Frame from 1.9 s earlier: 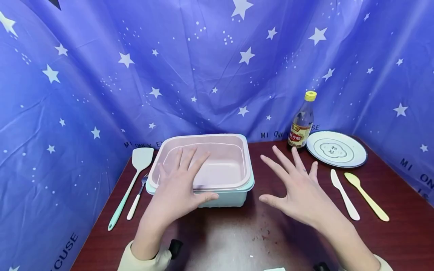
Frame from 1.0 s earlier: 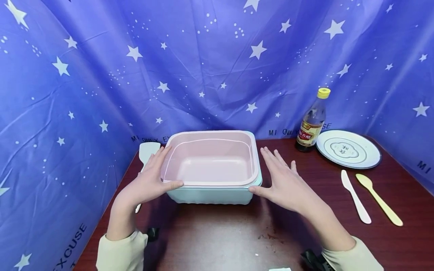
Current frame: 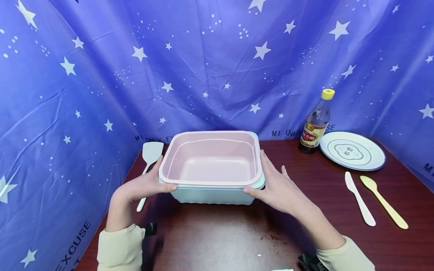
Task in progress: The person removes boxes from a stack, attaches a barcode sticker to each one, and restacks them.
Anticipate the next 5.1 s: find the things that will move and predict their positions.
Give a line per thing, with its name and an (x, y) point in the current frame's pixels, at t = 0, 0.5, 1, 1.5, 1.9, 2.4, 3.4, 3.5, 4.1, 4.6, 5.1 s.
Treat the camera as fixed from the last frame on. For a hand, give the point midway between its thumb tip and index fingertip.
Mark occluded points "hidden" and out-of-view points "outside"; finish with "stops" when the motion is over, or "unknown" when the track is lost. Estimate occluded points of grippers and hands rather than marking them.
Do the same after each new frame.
pink plastic tub: (212, 160) (211, 159) (211, 159) (208, 156) (207, 151) (207, 142) (231, 135) (237, 135) (276, 136) (308, 136) (332, 139)
left hand: (175, 168) (178, 168) (175, 168) (173, 164) (171, 159) (166, 152) (179, 147) (184, 147) (221, 143) (252, 141) (277, 144)
right hand: (254, 167) (253, 167) (253, 166) (251, 164) (252, 160) (261, 154) (292, 150) (297, 151) (338, 153) (374, 151) (403, 151)

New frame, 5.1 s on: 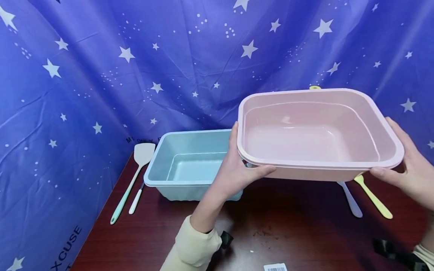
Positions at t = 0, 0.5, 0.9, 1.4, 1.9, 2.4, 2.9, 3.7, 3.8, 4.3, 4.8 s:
pink plastic tub: (315, 135) (298, 139) (291, 144) (293, 151) (293, 158) (292, 163) (289, 162) stops
light blue plastic tub: (195, 163) (188, 162) stops
left hand: (263, 142) (251, 142) (251, 144) (260, 153) (261, 160) (263, 164) (262, 163) (261, 174) (260, 177) (248, 190) (245, 208)
right hand: (383, 144) (358, 146) (347, 148) (344, 155) (344, 159) (343, 164) (339, 165) (357, 156) (358, 154) (323, 178) (285, 219)

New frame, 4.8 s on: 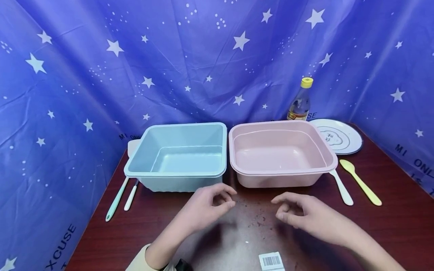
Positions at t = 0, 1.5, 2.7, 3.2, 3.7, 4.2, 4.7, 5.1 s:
white barcode sticker: (271, 260) (262, 263) (256, 237) (253, 228) (252, 225) (245, 217) (244, 197) (244, 195)
white barcode sticker: (273, 269) (272, 270) (261, 252) (256, 242) (249, 238) (247, 228) (245, 210) (245, 208)
pale blue sticker backing sheet: (272, 263) (265, 265) (259, 245) (255, 235) (250, 232) (246, 223) (244, 205) (245, 203)
left hand: (239, 201) (253, 238) (249, 232) (245, 219) (249, 220) (246, 218) (242, 203) (242, 202)
right hand: (278, 210) (263, 238) (266, 242) (267, 219) (264, 218) (258, 218) (253, 206) (252, 204)

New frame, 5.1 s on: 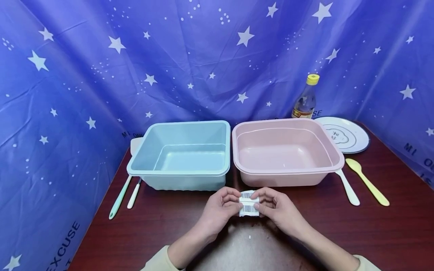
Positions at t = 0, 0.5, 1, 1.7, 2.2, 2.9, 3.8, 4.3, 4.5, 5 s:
white barcode sticker: (248, 195) (246, 198) (245, 205) (246, 206) (257, 202) hidden (250, 202) (246, 199) (248, 200) (248, 194)
white barcode sticker: (249, 209) (246, 210) (249, 216) (251, 217) (251, 218) (251, 227) (250, 234) stops
pale blue sticker backing sheet: (249, 203) (247, 205) (248, 213) (250, 214) (250, 211) (251, 219) (253, 230) stops
left hand: (245, 202) (246, 203) (249, 207) (250, 208) (247, 207) (249, 217) (252, 207) (248, 204) (247, 202) (244, 198)
right hand: (256, 204) (248, 204) (247, 207) (250, 207) (258, 202) unknown

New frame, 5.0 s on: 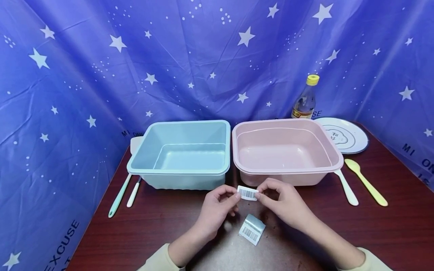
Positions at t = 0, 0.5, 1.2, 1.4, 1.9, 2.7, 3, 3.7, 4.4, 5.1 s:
white barcode sticker: (248, 193) (257, 194) (275, 187) (275, 187) (276, 187) (275, 180) stops
left hand: (244, 197) (253, 195) (269, 192) (270, 190) (273, 191) (274, 188) (271, 188) (275, 190) (270, 196) (247, 212)
right hand: (258, 196) (269, 198) (286, 191) (287, 191) (287, 191) (286, 188) (287, 187) (294, 187) (281, 191) (262, 209)

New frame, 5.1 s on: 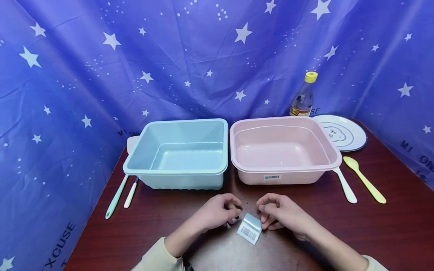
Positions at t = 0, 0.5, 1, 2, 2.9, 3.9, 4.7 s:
white barcode sticker: (248, 233) (245, 233) (244, 223) (245, 212) (244, 209) (254, 202) (252, 204)
pale blue sticker backing sheet: (250, 228) (245, 226) (244, 217) (244, 201) (239, 200) (239, 210) (240, 202)
left hand: (245, 212) (241, 215) (239, 212) (245, 206) (238, 200) (234, 209) (235, 202)
right hand: (261, 209) (249, 205) (250, 204) (248, 213) (254, 210) (267, 206) (265, 207)

